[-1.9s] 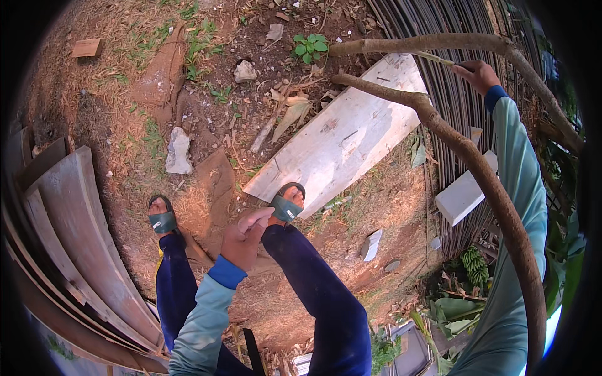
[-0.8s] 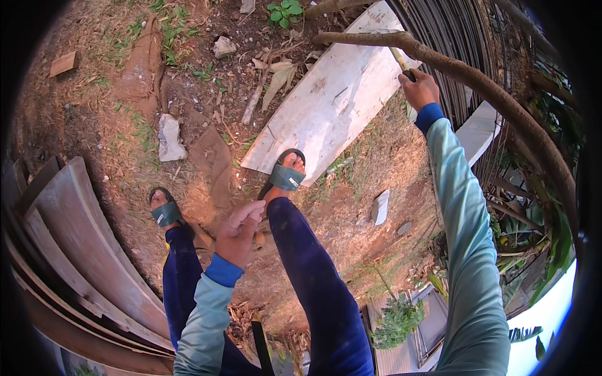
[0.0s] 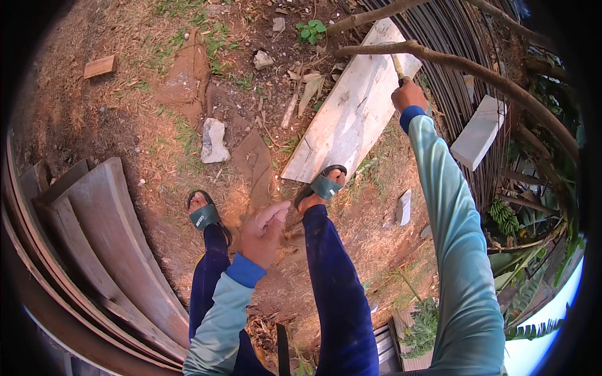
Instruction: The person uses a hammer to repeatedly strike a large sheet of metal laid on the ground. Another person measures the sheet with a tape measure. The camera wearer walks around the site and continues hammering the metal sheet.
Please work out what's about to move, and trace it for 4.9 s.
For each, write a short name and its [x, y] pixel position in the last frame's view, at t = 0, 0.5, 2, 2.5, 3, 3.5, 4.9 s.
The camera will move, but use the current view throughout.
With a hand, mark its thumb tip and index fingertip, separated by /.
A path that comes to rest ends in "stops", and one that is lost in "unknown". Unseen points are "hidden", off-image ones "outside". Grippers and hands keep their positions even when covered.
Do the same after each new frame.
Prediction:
claw hammer with wooden handle: [398, 67] [395, 68] [390, 60] [401, 44] [402, 45] [397, 33] [408, 48]
short white board: [356, 105] [358, 108] [349, 117] stops
left hand: [283, 215]/[287, 205] [256, 221]/[261, 208] [397, 269]/[389, 263] [430, 241]/[420, 239] [441, 229]/[433, 229] [442, 228]/[435, 228] [445, 177]/[440, 172]
right hand: [402, 89]/[404, 86] [398, 90]/[402, 87] [408, 73]/[412, 68] [425, 48]/[424, 41] [424, 51]/[421, 40] [420, 35]/[415, 23] [424, 58]/[427, 50]

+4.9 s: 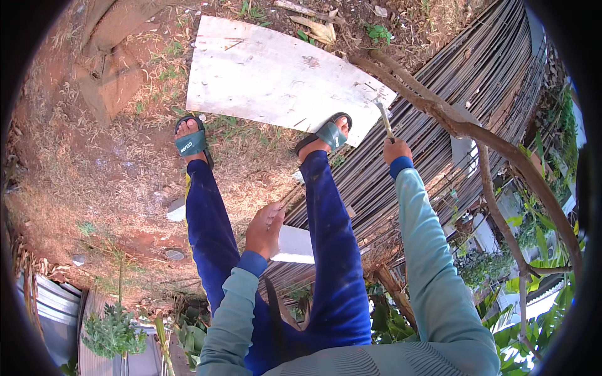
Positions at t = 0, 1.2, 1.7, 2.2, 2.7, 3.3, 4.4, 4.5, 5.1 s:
claw hammer with wooden handle: [387, 123] [376, 123] [378, 125] [390, 126] [346, 222] [275, 157] [228, 155] stops
thin rusty nail: [371, 87] [371, 87] [371, 87] [371, 87] [309, 168] hidden hidden hidden hidden
left hand: [282, 214]/[278, 206] [280, 208]/[279, 200] [277, 204]/[278, 197] [277, 204]/[280, 198] [292, 188]/[287, 179] [252, 172]/[256, 160] [209, 180]/[220, 176] [208, 180]/[219, 175] [247, 183]/[239, 167]
right hand: [385, 139]/[390, 143] [390, 142]/[384, 149] [388, 141]/[384, 146] [393, 152]/[400, 152] [370, 256]/[368, 254] [278, 192]/[285, 187] [230, 108]/[234, 104] [230, 110]/[233, 107] [273, 99]/[273, 101]

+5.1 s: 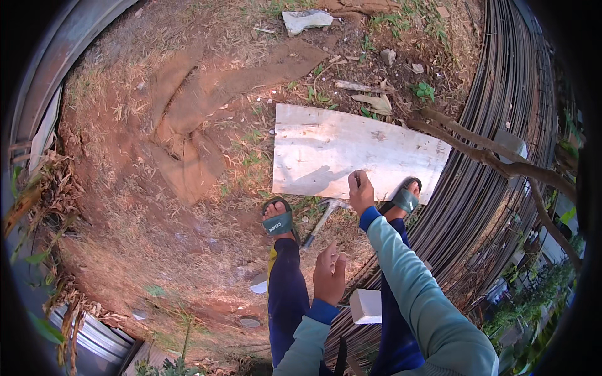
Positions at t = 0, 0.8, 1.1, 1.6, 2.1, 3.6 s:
left hand: [348, 256]/[338, 243] [262, 271]/[263, 258] [233, 280]/[234, 273] [170, 202]/[179, 199] [99, 82]/[113, 89] unknown
right hand: [355, 177]/[356, 178] [395, 265]/[404, 253] [375, 291]/[388, 266] [330, 205]/[343, 196] [415, 66]/[395, 91] unknown

